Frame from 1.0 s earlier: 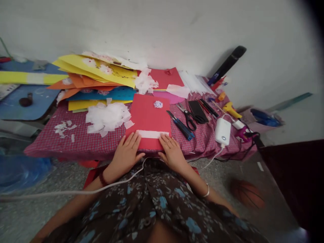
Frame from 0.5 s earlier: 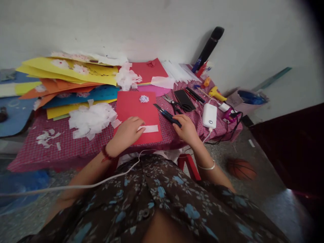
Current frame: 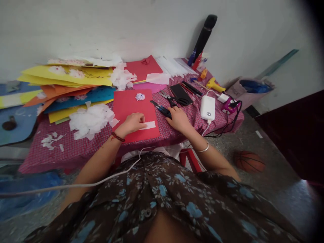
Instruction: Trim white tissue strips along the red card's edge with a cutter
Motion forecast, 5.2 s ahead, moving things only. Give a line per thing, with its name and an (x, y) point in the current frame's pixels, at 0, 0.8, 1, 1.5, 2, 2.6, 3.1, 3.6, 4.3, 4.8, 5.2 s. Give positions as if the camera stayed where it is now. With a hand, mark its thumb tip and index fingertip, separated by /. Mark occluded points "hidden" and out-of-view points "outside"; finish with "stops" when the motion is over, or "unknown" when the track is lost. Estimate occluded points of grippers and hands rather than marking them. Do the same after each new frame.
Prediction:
blue and black utility knife: (162, 110) (164, 122) (163, 124) (164, 124) (165, 123) (165, 123) (167, 123) (169, 127) (170, 132) stops
white tissue strip: (144, 126) (137, 126) (137, 125) (146, 128) (139, 134) (137, 133) (138, 131) (139, 130) (138, 132) (142, 134) (141, 133)
left hand: (144, 125)/(142, 124) (143, 128)/(145, 130) (144, 128)/(144, 131) (146, 129)/(143, 132) (148, 129)/(141, 130) (148, 127)/(141, 126) (153, 123)/(146, 124) (154, 123)/(156, 112) (146, 121)/(149, 117) (141, 143)/(144, 132) (138, 132)/(136, 134)
right hand: (167, 117)/(166, 110) (176, 126)/(168, 119) (175, 125)/(167, 120) (176, 126)/(167, 121) (175, 125)/(166, 120) (175, 124)/(165, 120) (176, 125)/(166, 120) (177, 130)/(167, 126) (180, 135)/(172, 130) stops

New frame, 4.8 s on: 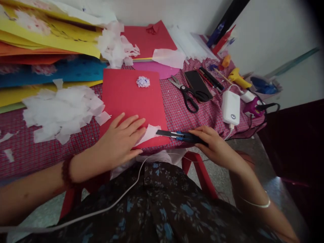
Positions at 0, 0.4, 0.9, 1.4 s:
left hand: (141, 150)/(146, 133) (139, 134)/(134, 135) (145, 124)/(139, 127) (129, 174)/(144, 165)

